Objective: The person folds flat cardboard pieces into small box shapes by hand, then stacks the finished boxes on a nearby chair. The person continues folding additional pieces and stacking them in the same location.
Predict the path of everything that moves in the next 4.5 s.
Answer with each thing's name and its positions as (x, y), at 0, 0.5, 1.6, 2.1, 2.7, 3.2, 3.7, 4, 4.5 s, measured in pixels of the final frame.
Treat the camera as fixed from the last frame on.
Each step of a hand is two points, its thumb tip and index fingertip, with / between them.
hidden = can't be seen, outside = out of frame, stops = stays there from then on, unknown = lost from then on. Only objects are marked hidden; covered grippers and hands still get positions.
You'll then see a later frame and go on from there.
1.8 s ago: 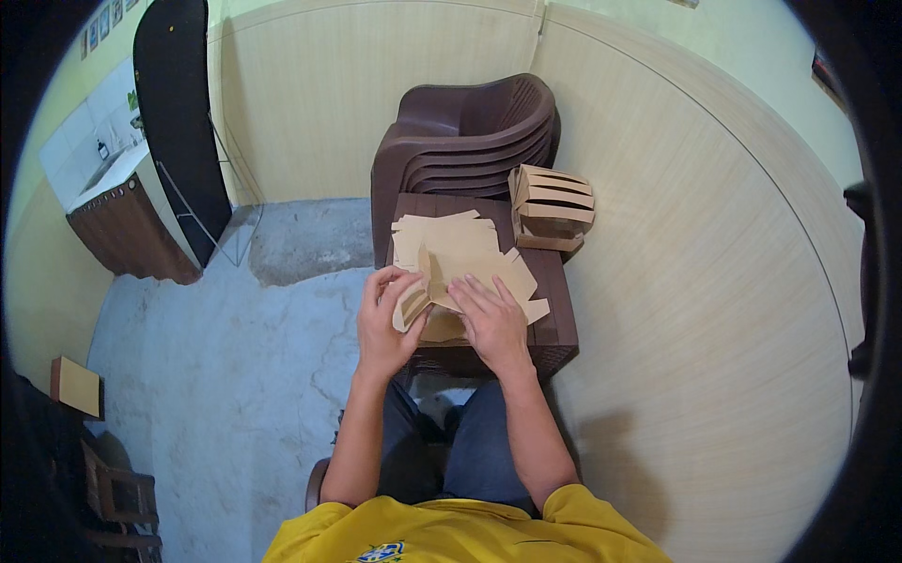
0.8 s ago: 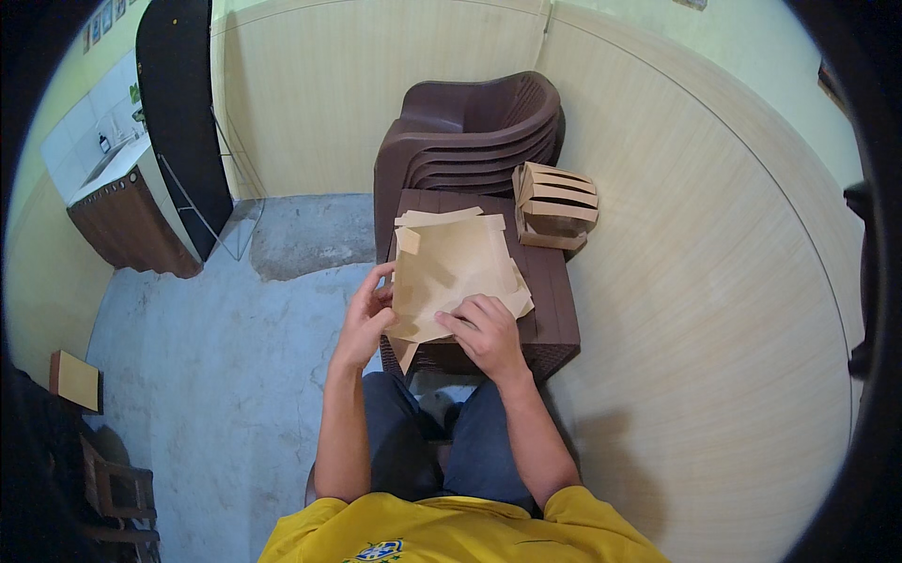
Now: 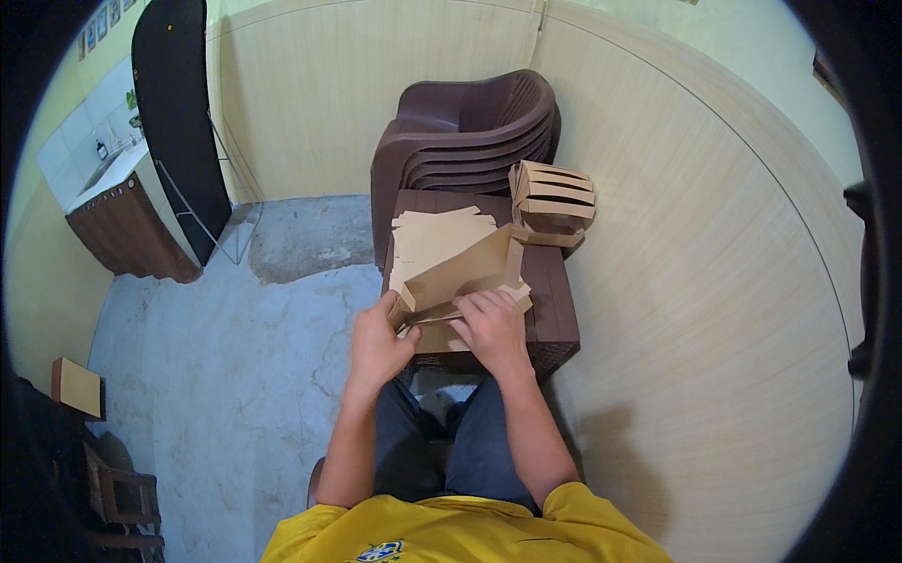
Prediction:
brown cardboard box blank: (454, 293) (465, 311) (468, 317) (469, 312) (461, 309) (456, 318) (461, 314) (455, 321) (448, 319)
left hand: (408, 323)/(403, 300) (409, 321)/(404, 310) (400, 332)/(397, 322) (395, 328)/(391, 311) (395, 322)/(373, 311) (393, 331)/(377, 324) (392, 326)/(370, 322) (386, 325)/(363, 319) (395, 327)/(368, 315)
right hand: (445, 325)/(459, 303) (518, 300)/(519, 276) (504, 347)/(505, 305) (505, 333)/(497, 313) (505, 329)/(510, 316) (506, 321)/(519, 299) (503, 321)/(532, 280) (503, 336)/(520, 296) (506, 322)/(530, 301)

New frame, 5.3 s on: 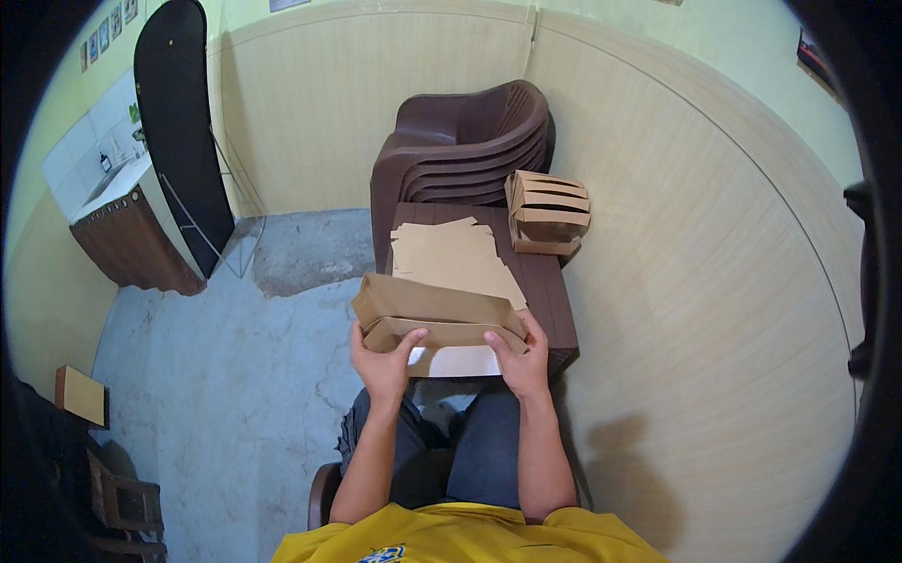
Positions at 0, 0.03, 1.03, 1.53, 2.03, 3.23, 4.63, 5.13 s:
brown cardboard box blank: (444, 327) (443, 327) (451, 313) (452, 330) (441, 322) (445, 315) (445, 337) (440, 303)
left hand: (416, 324)/(387, 312) (418, 324)/(385, 312) (402, 338)/(401, 309) (410, 353)/(408, 328) (404, 346)/(403, 339) (397, 325)/(394, 327) (399, 326)/(400, 323) (404, 325)/(385, 318)
right hand: (485, 333)/(495, 324) (485, 337)/(493, 325) (505, 320)/(513, 293) (503, 324)/(513, 301) (484, 336)/(503, 293) (486, 330)/(489, 316) (488, 309)/(488, 300) (486, 305)/(485, 299)

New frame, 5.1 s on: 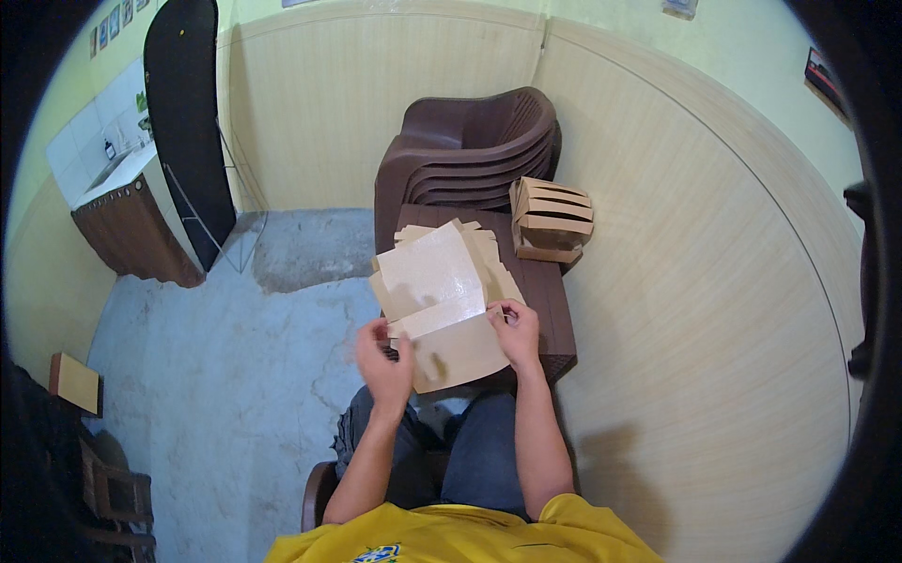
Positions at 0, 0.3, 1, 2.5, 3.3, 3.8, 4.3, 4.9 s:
brown cardboard box blank: (443, 310) (429, 300) (402, 303) (411, 323) (412, 319) (447, 319) (446, 319) (439, 297)
left hand: (406, 330)/(387, 323) (461, 281)/(451, 298) (444, 304)/(434, 301) (447, 329)/(437, 309) (459, 316)/(449, 298) (387, 327)/(391, 319) (386, 334)/(384, 305) (422, 343)/(393, 294)
right hand: (488, 313)/(487, 307) (475, 319)/(472, 311) (464, 328)/(466, 318) (468, 319)/(478, 305) (465, 320)/(470, 301) (504, 313)/(506, 297) (493, 321)/(496, 306) (433, 353)/(429, 343)

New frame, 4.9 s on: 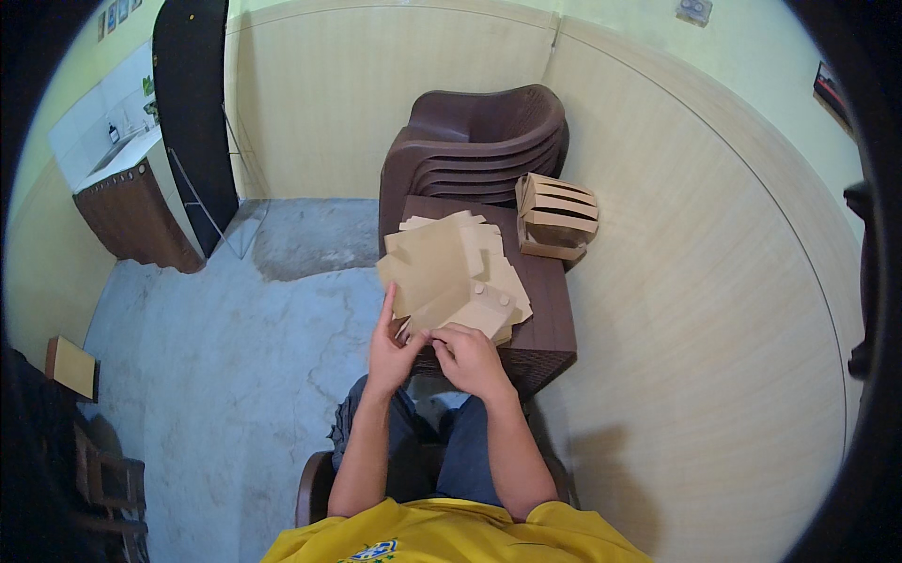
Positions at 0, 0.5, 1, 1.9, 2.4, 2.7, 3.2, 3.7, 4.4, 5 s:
brown cardboard box blank: (444, 289) (498, 312) (506, 316) (502, 332) (503, 337) (507, 328) (491, 333) (481, 309) (476, 325) (470, 328)
left hand: (425, 334)/(398, 284) (451, 350)/(442, 312) (444, 336)/(441, 323) (442, 331)/(437, 317) (445, 337)/(439, 321) (456, 338)/(448, 319) (443, 328)/(431, 311) (441, 325)/(431, 291) (441, 326)/(437, 313) (441, 337)/(430, 302)
right hand: (436, 344)/(432, 334) (437, 326)/(447, 312) (455, 316)/(459, 305) (458, 335)/(461, 323) (455, 337)/(456, 327) (459, 333)/(459, 325) (491, 325)/(497, 328) (523, 313)/(526, 298) (498, 328)/(510, 302) (501, 324)/(525, 286)

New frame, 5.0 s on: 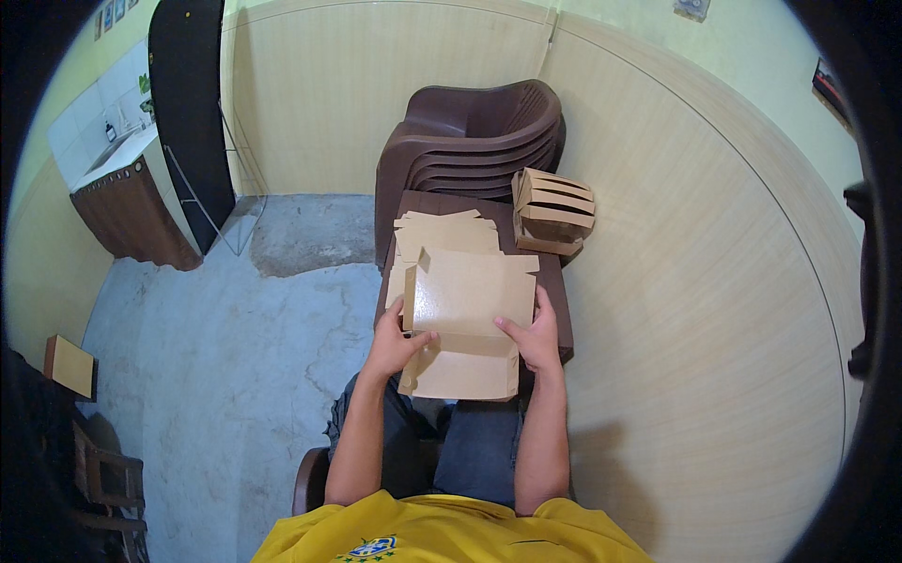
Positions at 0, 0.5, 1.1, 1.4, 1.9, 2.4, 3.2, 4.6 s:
brown cardboard box blank: (465, 324) (462, 319) (464, 322) (460, 331) (458, 333) (458, 321) (453, 325) (445, 342)
left hand: (436, 333)/(425, 297) (427, 335)/(434, 292) (435, 331)/(439, 305) (433, 332)/(437, 318) (445, 331)/(455, 319) (424, 305)/(398, 276) (421, 330)/(389, 290) (468, 326)/(460, 298)
right hand: (497, 320)/(521, 281) (491, 329)/(499, 287) (492, 329)/(494, 308) (495, 332)/(493, 321) (458, 329)/(454, 320) (474, 321)/(467, 309) (497, 319)/(502, 313) (478, 324)/(480, 322)

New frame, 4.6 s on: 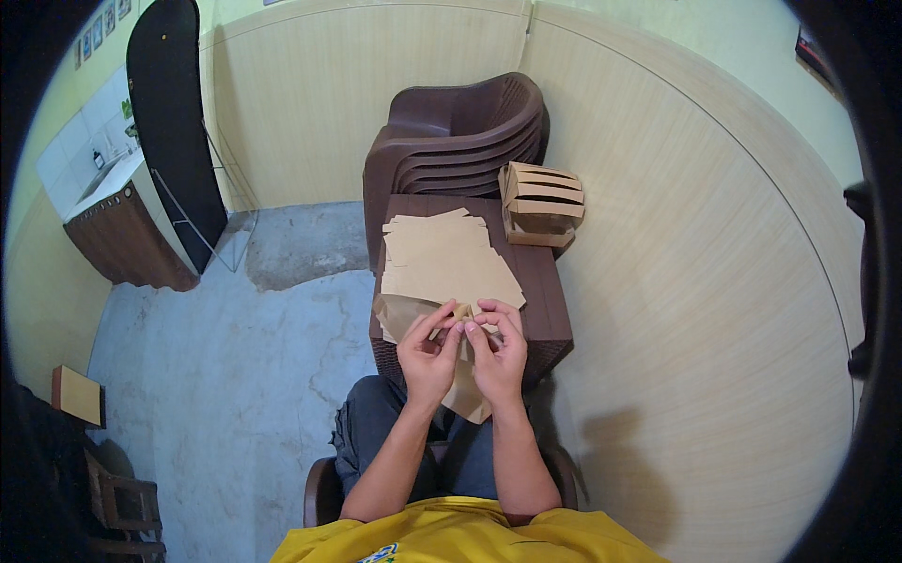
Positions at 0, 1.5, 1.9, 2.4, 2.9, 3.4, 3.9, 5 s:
brown cardboard box blank: (440, 345) (452, 367) (451, 364) (458, 376) (452, 364) (456, 354) (452, 365) (481, 357)
left hand: (461, 327)/(451, 300) (463, 336)/(457, 320) (468, 335)/(459, 319) (469, 341)/(462, 326) (468, 341)/(448, 320) (409, 333)/(397, 311) (443, 356)/(446, 340) (436, 344)/(436, 335)
right hand: (471, 325)/(473, 323) (471, 337)/(473, 331) (474, 333)/(476, 327) (475, 334)/(475, 330) (471, 338)/(477, 331) (520, 320)/(530, 317) (476, 322)/(479, 318) (448, 345)/(454, 335)

